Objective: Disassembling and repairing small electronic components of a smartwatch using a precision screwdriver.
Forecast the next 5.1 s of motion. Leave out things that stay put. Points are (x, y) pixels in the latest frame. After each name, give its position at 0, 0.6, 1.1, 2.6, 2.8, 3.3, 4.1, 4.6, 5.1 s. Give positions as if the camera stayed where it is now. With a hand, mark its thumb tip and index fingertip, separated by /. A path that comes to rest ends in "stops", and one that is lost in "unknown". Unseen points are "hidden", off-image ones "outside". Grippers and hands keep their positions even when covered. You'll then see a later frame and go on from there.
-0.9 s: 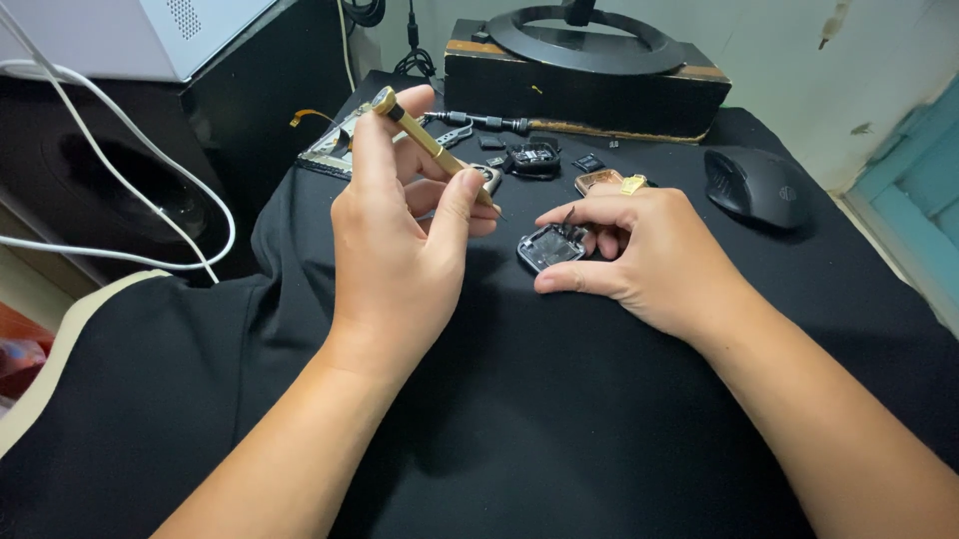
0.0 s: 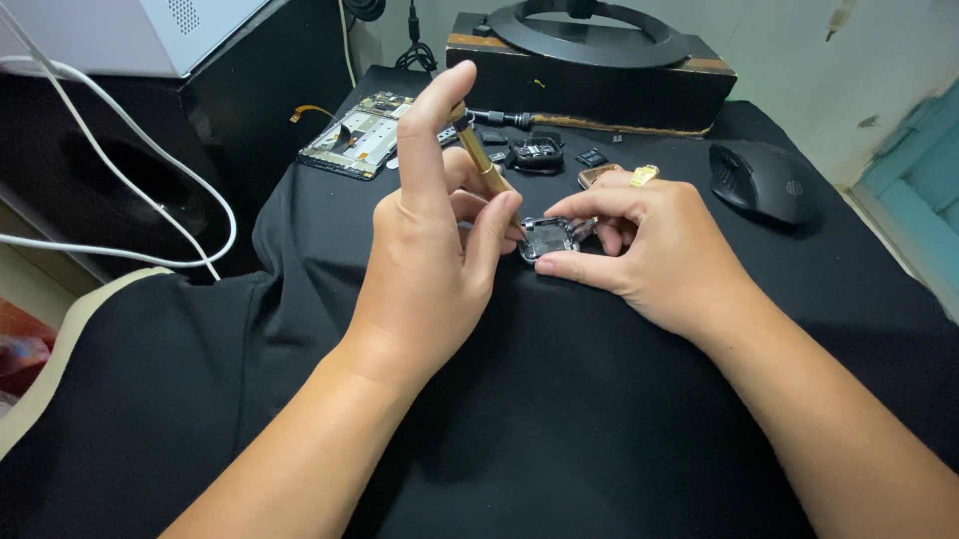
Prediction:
gold precision screwdriver: (484, 166) (498, 170) (517, 171) (511, 171) (521, 170) (510, 171) (518, 172) (512, 166) (503, 161)
left hand: (512, 199)/(464, 78) (507, 198)/(485, 74) (516, 205)/(523, 74) (524, 203)/(507, 79) (522, 205)/(526, 80) (523, 206)/(511, 84) (525, 205)/(522, 84) (519, 195)/(507, 72) (521, 192)/(490, 69)

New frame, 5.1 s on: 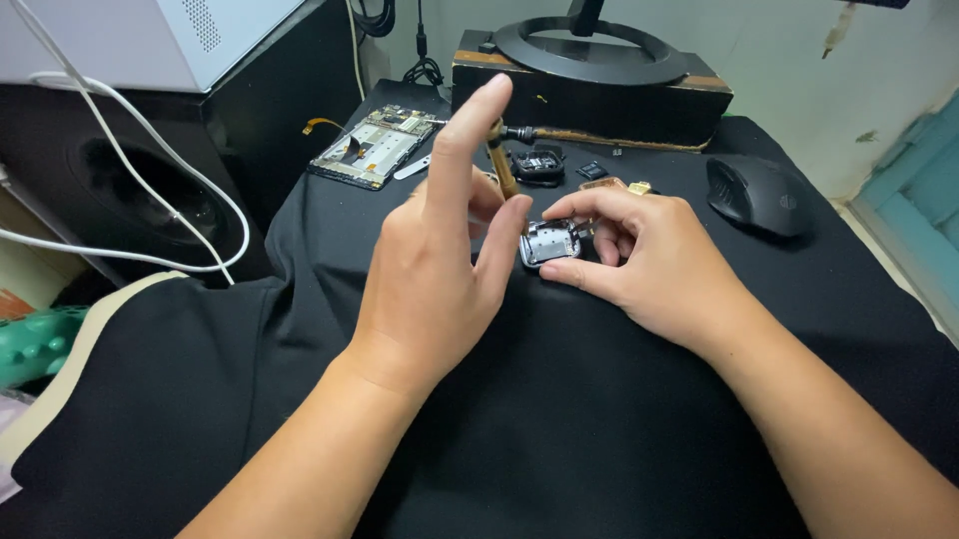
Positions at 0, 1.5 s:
left hand: (522, 204)/(493, 90) (136, 166)/(160, 138)

